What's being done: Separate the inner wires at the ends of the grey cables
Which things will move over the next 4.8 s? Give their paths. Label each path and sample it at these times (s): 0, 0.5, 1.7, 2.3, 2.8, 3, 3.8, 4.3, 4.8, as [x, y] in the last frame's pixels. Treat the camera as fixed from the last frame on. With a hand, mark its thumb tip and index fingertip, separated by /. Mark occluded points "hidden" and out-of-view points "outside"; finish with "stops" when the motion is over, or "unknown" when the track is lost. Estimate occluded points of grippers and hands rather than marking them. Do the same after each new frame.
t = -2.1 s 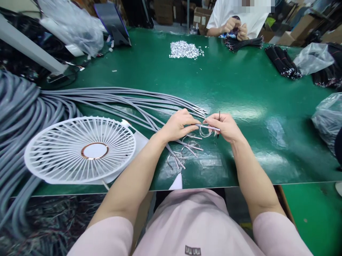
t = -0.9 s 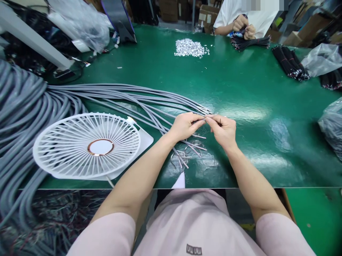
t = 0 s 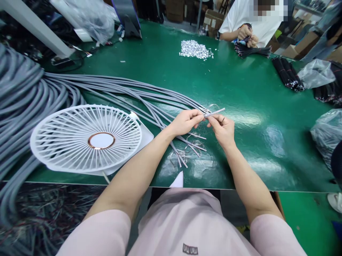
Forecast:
left hand: [206, 117]/[203, 122] [203, 112]/[200, 118] [205, 120]/[205, 123] [205, 120]/[206, 122] [205, 121]/[205, 123] [205, 120]/[206, 122] [205, 120]/[208, 118] [209, 119]/[207, 119] [210, 120]/[211, 120]
right hand: [209, 117]/[207, 122] [236, 112]/[230, 103] [213, 123]/[207, 120] [214, 123]/[207, 120] [214, 123]/[207, 121] [213, 122]/[206, 120] [211, 122]/[208, 119] [209, 124]/[209, 123] [210, 124]/[209, 124]

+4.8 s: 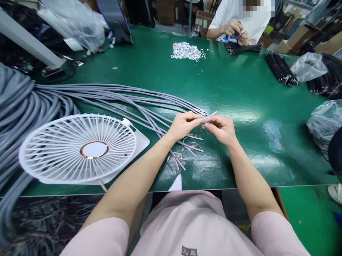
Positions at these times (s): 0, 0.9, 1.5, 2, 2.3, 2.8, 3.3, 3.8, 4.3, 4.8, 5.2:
grey cable with stripped end: [203, 120] [199, 118] [201, 118] [200, 118] [196, 120] [198, 120] [201, 119] [196, 121] [199, 116] [198, 118] [194, 121]
left hand: [204, 121]/[205, 121] [200, 112]/[197, 117] [202, 117]/[200, 120] [200, 120]/[198, 119] [196, 123]/[195, 118] [199, 126]/[198, 118] [198, 126]/[196, 120] [197, 119]/[191, 115] [195, 111]/[187, 112] [196, 111]/[190, 113] [191, 112]/[183, 114]
right hand: [204, 125]/[204, 125] [206, 125]/[207, 124] [202, 120]/[206, 128] [200, 122]/[198, 124] [198, 121]/[195, 123] [197, 122]/[195, 124] [201, 121]/[200, 123] [195, 128]/[194, 129] [205, 114]/[205, 118] [198, 123]/[197, 118] [204, 126]/[208, 133]

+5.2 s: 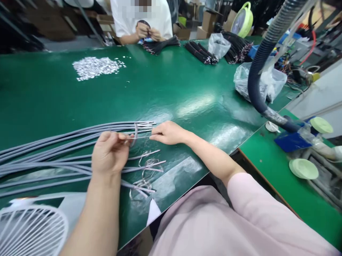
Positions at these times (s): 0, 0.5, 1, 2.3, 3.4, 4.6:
grey cable with stripped end: [134, 139] [145, 130] [145, 130] hidden hidden hidden
bunch of grey cables: [56, 155] [56, 155] [56, 155] [64, 157] [29, 155] [60, 144]
left hand: [119, 134]/[114, 139] [129, 147]/[134, 146] [118, 132]/[119, 135] [129, 166]/[137, 156] [103, 139]/[100, 136] [83, 119]/[77, 104]
right hand: [149, 137]/[159, 141] [155, 124]/[156, 126] [157, 125]/[155, 129] [166, 109]/[158, 107] [199, 96]/[193, 92] unknown

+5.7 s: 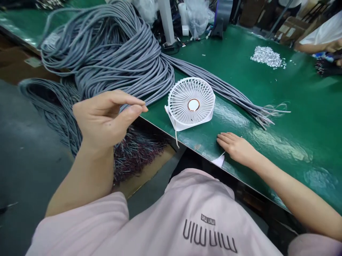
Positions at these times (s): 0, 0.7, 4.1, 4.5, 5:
thin metal pick tool: [223, 154] [205, 150] [229, 134] [235, 130] [248, 128]
clump of fine wire scraps: hidden hidden [246, 146] [249, 142] [254, 138]
left hand: [146, 105]/[146, 100] [156, 126]/[159, 122] [202, 163]/[202, 166] [207, 166]/[207, 170] [217, 173]/[217, 177]
right hand: [218, 144]/[210, 138] [210, 140]/[205, 137] [237, 128]/[234, 128] [244, 129]/[239, 128] [253, 134]/[245, 127]

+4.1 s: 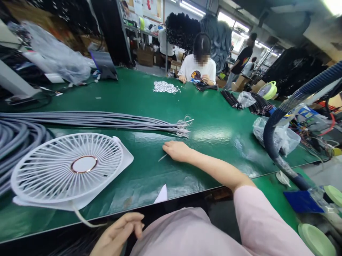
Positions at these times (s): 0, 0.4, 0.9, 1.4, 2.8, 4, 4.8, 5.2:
thin metal pick tool: [163, 157] [167, 151] [175, 143] [187, 162] [173, 208] [174, 194] [202, 173] [211, 171]
clump of fine wire scraps: [175, 161] [176, 156] [177, 150] [176, 155] stops
left hand: [139, 216]/[147, 217] [150, 211]/[156, 213] [165, 207]/[169, 210] [179, 202]/[182, 206] [128, 195]/[135, 192] [128, 193]/[134, 190] [145, 186]/[148, 184] [146, 182]/[149, 181]
right hand: [166, 148]/[165, 149] [172, 145]/[169, 146] [181, 145]/[174, 143] [196, 153]/[186, 147] [170, 191]/[159, 191] [171, 183]/[160, 183] [202, 164]/[189, 165] [212, 163]/[197, 162]

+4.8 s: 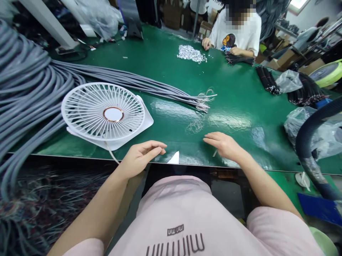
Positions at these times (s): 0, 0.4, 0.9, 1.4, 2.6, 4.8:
thin metal pick tool: [215, 153] [224, 153] [206, 124] hidden hidden hidden
left hand: [162, 148]/[165, 148] [163, 146]/[166, 145] [185, 135]/[182, 120] [194, 122]/[194, 123] [186, 125]/[189, 122] [188, 127]/[189, 127]
right hand: [217, 145]/[203, 142] [227, 147]/[212, 141] [204, 134]/[205, 118] [196, 123]/[196, 123] [194, 122]/[194, 123] unknown

